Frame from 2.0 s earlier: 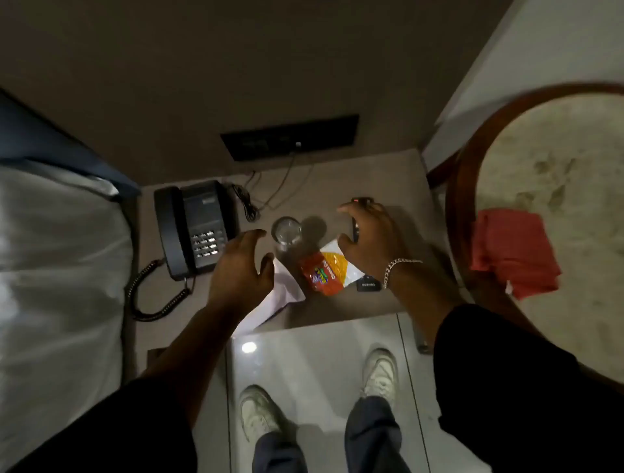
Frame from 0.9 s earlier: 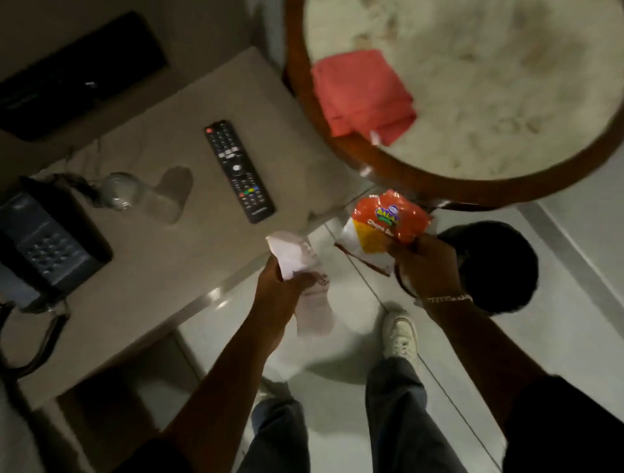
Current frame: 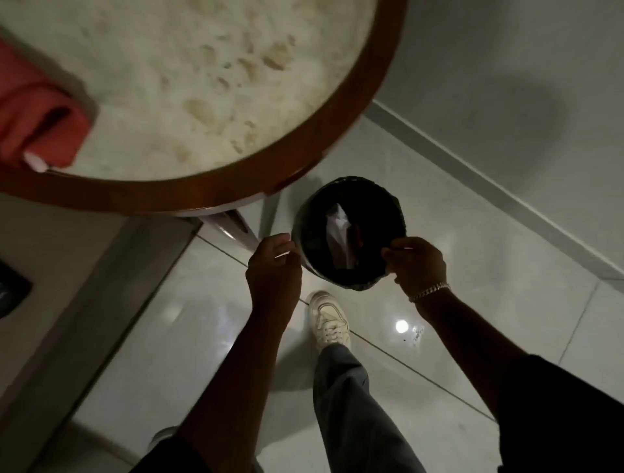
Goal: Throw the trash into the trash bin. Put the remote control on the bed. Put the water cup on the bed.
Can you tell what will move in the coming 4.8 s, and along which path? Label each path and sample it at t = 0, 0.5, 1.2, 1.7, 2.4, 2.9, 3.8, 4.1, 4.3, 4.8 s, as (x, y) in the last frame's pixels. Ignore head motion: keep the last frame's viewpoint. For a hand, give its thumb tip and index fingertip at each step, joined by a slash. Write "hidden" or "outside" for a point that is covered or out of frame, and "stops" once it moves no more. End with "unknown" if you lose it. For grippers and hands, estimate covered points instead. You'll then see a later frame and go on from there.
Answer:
left hand: (295, 253)/(291, 238) outside outside outside unknown
right hand: (385, 252)/(391, 246) (45, 300)/(41, 291) outside outside unknown

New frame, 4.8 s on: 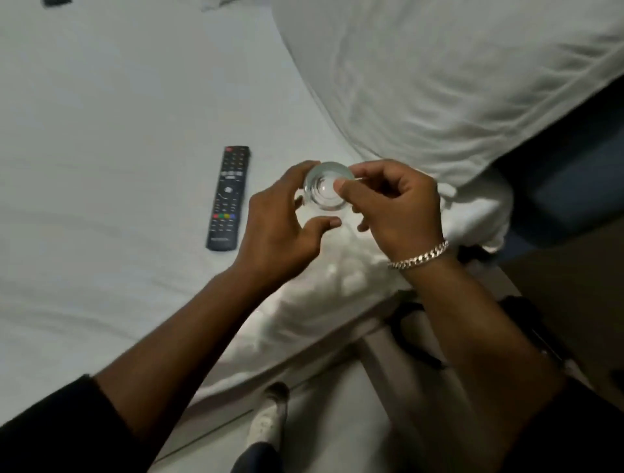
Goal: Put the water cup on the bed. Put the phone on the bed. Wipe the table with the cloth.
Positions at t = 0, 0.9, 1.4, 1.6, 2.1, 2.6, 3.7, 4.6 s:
clear drinking glass: (328, 188) (263, 138) (263, 138) (263, 138) (263, 138) (263, 138) hidden hidden
black corded telephone: (536, 332) (536, 332) (536, 332) (512, 352) (509, 338) (344, 202) hidden hidden
left hand: (339, 218)/(322, 168) (304, 192)/(278, 162) (487, 347)/(476, 315) (485, 379)/(480, 333) (468, 351)/(471, 309) (305, 216)/(305, 174) outside outside
right hand: (338, 183)/(348, 176) (359, 197)/(363, 196) (517, 376)/(530, 368) (514, 385)/(536, 386) (503, 383)/(535, 371) (349, 245)/(376, 227) outside outside

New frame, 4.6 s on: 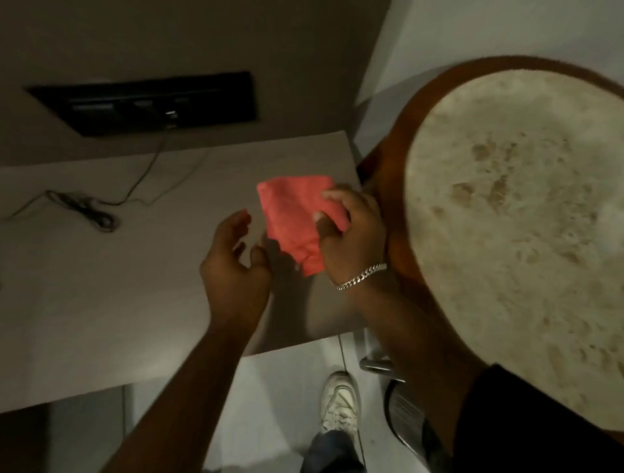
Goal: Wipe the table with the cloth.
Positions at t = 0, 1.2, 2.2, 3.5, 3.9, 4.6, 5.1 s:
red cleaning cloth: (300, 216) (306, 236) (295, 273) outside (91, 304) (47, 308) outside
left hand: (257, 247)/(241, 213) (209, 237)/(174, 201) (195, 240)/(175, 206) outside outside (105, 293)/(80, 268) outside
right hand: (319, 221)/(322, 192) (298, 254)/(316, 225) (283, 290)/(312, 263) outside (103, 325)/(125, 280) (155, 279)/(166, 246) (147, 280)/(158, 245)

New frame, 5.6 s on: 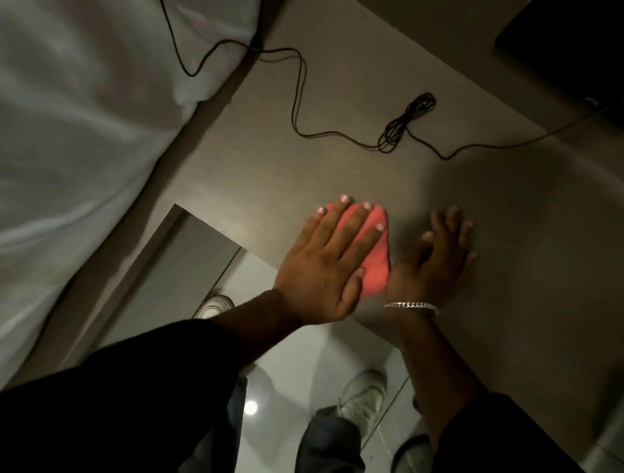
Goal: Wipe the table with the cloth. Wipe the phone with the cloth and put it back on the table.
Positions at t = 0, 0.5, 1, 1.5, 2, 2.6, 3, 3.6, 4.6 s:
black corded telephone: hidden outside outside outside (279, 112) (351, 94) (335, 88) stops
red cleaning cloth: (361, 246) (327, 257) (327, 257) (327, 257) (327, 257) (327, 257) (336, 236) (353, 21) (324, 141)
left hand: (364, 268)/(371, 222) (295, 254)/(318, 206) outside outside (194, 129)/(177, 63) (307, 136)/(293, 84) (301, 155)/(273, 96) (300, 156)/(270, 100) (304, 160)/(271, 108)
right hand: (430, 239)/(438, 217) (364, 235)/(372, 210) outside outside (310, 191)/(330, 162) (374, 165)/(392, 148) (324, 245)/(342, 232) (321, 68)/(380, 17) (313, 198)/(316, 141)

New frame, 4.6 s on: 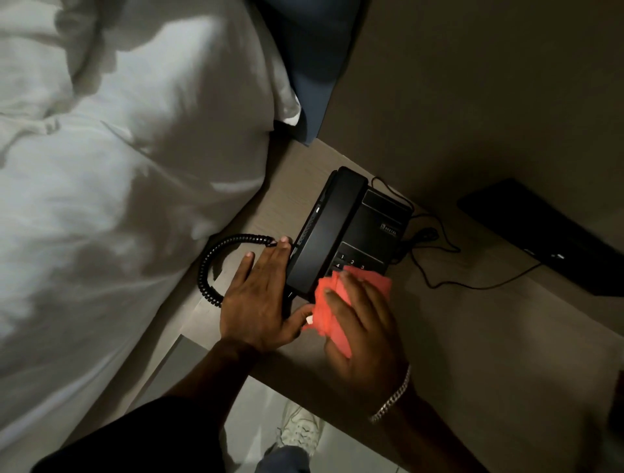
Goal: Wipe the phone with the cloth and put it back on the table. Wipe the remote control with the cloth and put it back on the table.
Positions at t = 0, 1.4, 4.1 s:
red cleaning cloth: (343, 304) (250, 347) hidden
left hand: (316, 300)/(282, 245) (199, 355)/(194, 307) outside
right hand: (325, 333)/(328, 285) (270, 359)/(273, 309) unknown

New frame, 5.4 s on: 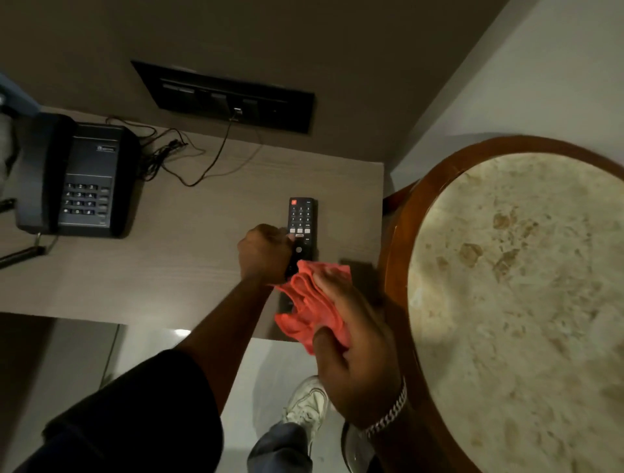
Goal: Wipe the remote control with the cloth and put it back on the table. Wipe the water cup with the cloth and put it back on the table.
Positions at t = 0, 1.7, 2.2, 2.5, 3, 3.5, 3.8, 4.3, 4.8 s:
black remote control: (300, 244) hidden (290, 231) stops
clear drinking glass: hidden outside outside outside (153, 203) (185, 199) (189, 217) stops
red cleaning cloth: (314, 302) outside outside outside (177, 257) (236, 246) (234, 243) (205, 223) (401, 263)
left hand: (290, 231)/(282, 233) outside unknown
right hand: (320, 314)/(320, 270) outside outside unknown

